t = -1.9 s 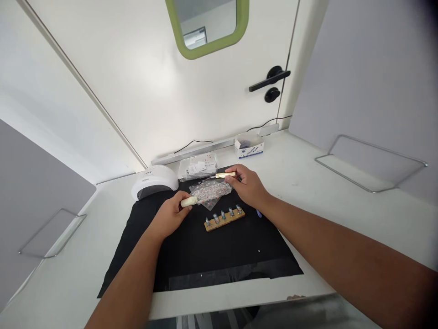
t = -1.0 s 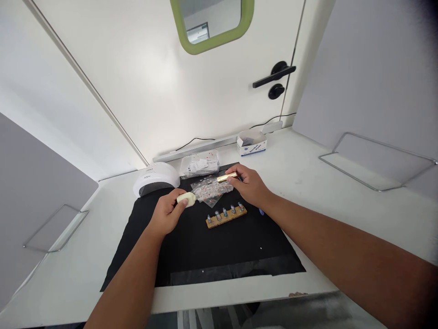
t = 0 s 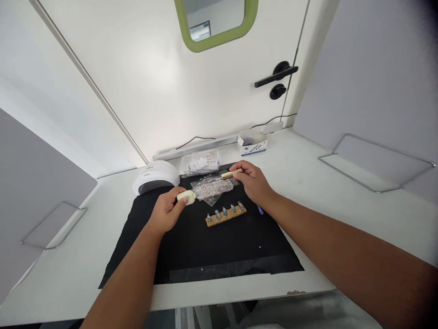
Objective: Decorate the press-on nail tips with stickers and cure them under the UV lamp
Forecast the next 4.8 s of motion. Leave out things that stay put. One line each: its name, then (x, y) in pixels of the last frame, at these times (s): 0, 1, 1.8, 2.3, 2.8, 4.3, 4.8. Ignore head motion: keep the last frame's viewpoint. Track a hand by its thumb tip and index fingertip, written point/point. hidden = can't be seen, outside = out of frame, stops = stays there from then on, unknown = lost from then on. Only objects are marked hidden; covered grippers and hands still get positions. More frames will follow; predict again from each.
cream gel polish bottle: (186, 196) (187, 192) (192, 195) (198, 199) (206, 200) hidden hidden
gold polish brush cap: (231, 173) (227, 175) (222, 181) (219, 186) (223, 181) hidden hidden
wooden holder with pale nail tips: hidden (102, 177) (102, 177) (102, 177) (102, 177) (102, 179) (105, 190)
left hand: (187, 196)/(188, 197) (189, 194)/(190, 191) (194, 199)/(194, 194) (202, 206)/(199, 199) (212, 205)/(206, 200) (121, 178)/(114, 179) (123, 198)/(116, 198)
right hand: (235, 175)/(230, 172) (230, 176)/(227, 174) (223, 182)/(220, 179) (214, 193)/(210, 187) (208, 205)/(206, 195) unknown

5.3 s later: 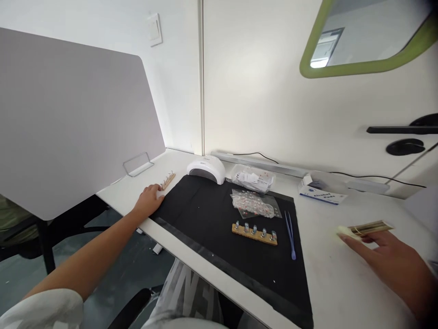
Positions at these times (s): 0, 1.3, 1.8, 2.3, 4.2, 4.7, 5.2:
cream gel polish bottle: (347, 234) (356, 234) (348, 231) (351, 230) (354, 231) (347, 231) (338, 234)
gold polish brush cap: (372, 228) (382, 229) (373, 225) (374, 225) (381, 226) (373, 226) (356, 226)
wooden holder with blue nail tips: (255, 234) (255, 234) (255, 234) (255, 234) (203, 178) (206, 174) (212, 174)
wooden holder with pale nail tips: (168, 181) (202, 175) (202, 174) (202, 172) (202, 172) hidden hidden
left hand: (163, 195)/(162, 191) (201, 178)/(197, 176) (196, 175)/(192, 173) (209, 192)/(210, 192) (200, 180)/(194, 180) (200, 177)/(197, 175) (191, 164)/(194, 162)
right hand: (341, 233)/(355, 240) (351, 232)/(359, 233) (344, 228)/(354, 230) (347, 230)/(353, 229) (351, 231)/(356, 231) (343, 230)/(348, 230) (336, 231)/(339, 232)

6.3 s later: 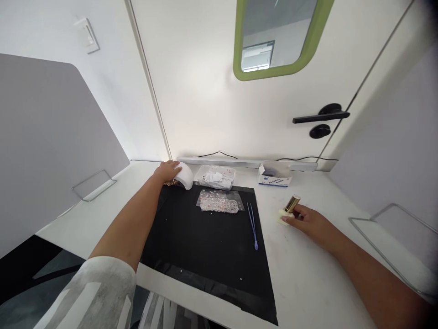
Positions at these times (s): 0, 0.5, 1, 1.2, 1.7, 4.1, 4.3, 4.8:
gold polish brush cap: (292, 205) (293, 205) (295, 205) (296, 205) (296, 207) (301, 209) (299, 208) (295, 208)

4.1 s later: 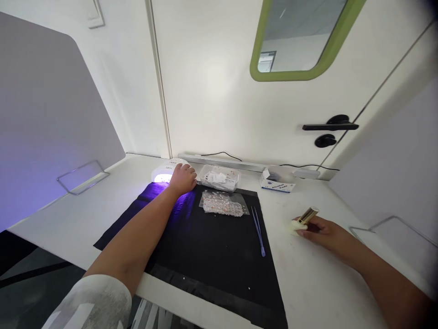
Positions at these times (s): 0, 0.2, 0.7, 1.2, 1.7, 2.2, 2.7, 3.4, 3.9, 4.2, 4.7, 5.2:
cream gel polish bottle: (298, 226) (298, 225) (295, 226) (296, 226) (296, 225) (296, 226) (297, 226) (297, 225) (293, 219) (278, 205) (266, 206) (261, 210)
gold polish brush cap: (309, 216) (307, 215) (303, 215) (303, 215) (304, 215) (304, 216) (304, 216) (304, 215) (301, 210) (287, 193) (277, 192) (269, 195)
left hand: (195, 179)/(194, 179) (196, 179)/(195, 179) (197, 178)/(195, 179) (197, 177)/(195, 178) (196, 178)/(195, 179) (197, 178)/(198, 171) stops
right hand: (296, 229)/(292, 222) (299, 229)/(294, 222) (298, 230)/(291, 223) (298, 231)/(290, 223) (299, 230)/(289, 223) (298, 230)/(289, 223) (298, 230)/(288, 221) (298, 229)/(289, 222) (294, 219)/(294, 222) (277, 206)/(277, 208) (267, 207)/(264, 201) (263, 211)/(264, 209)

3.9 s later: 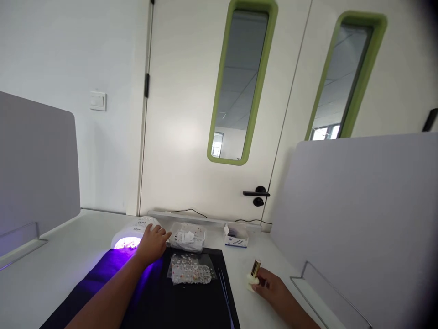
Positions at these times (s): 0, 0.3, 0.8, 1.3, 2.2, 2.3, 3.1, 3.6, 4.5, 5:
cream gel polish bottle: (252, 281) (238, 266) (230, 268) (226, 274) (214, 288) stops
gold polish brush cap: (255, 269) (242, 253) (236, 252) (231, 255) (216, 272) (216, 271) (217, 271) (218, 271) (219, 273) (218, 275)
right hand: (252, 280)/(254, 284) (237, 267)/(238, 269) (230, 269)/(228, 263) (228, 274)/(228, 272) (215, 292)/(217, 290) (215, 291)/(217, 289) (216, 290)/(215, 286) (216, 290)/(213, 284) (216, 291)/(211, 283) (215, 292)/(209, 281)

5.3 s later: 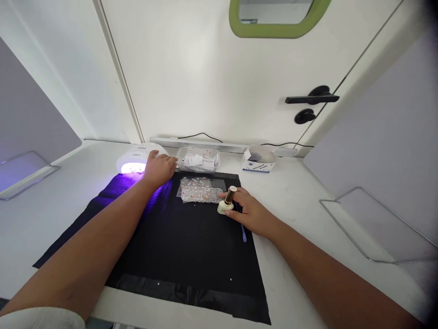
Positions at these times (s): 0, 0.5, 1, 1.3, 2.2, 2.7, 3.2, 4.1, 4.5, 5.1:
cream gel polish bottle: (224, 207) (223, 208) (223, 211) (222, 214) (224, 212) (223, 210) (224, 209) (226, 191) (224, 193) (221, 194)
gold polish brush cap: (230, 195) (229, 196) (229, 198) (227, 201) (227, 193) (224, 191) (224, 188) (231, 181) (227, 186) (226, 190)
clear nail sticker sheet: (205, 194) (205, 194) (211, 196) (210, 198) (208, 203) stops
right hand: (226, 210)/(220, 202) (225, 211)/(218, 203) (224, 213)/(219, 206) (223, 218)/(218, 210) (225, 213)/(219, 206) (224, 212)/(219, 206) (223, 210)/(219, 204) (226, 194)/(224, 190) (223, 197)/(223, 193) (223, 197)/(221, 193)

